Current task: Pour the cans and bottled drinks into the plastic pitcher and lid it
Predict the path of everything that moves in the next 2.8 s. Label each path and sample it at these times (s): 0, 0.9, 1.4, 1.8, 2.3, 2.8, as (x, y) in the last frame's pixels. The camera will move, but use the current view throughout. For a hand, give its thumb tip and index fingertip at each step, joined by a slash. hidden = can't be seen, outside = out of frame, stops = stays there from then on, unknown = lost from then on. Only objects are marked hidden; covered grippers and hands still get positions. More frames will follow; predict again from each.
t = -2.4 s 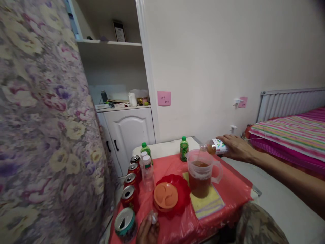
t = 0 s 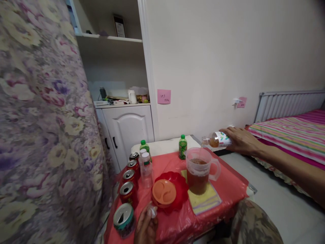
right hand: (227, 144)/(220, 133) (229, 143)/(221, 133) (229, 142)/(222, 132) (230, 140)/(222, 130) stops

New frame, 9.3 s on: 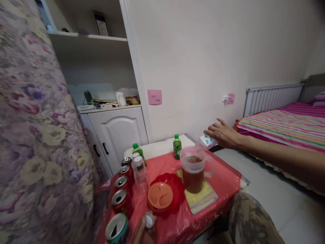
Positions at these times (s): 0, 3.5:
clear tea bottle with white label: (207, 141) outside
right hand: (217, 137)/(206, 134) outside/(192, 238)

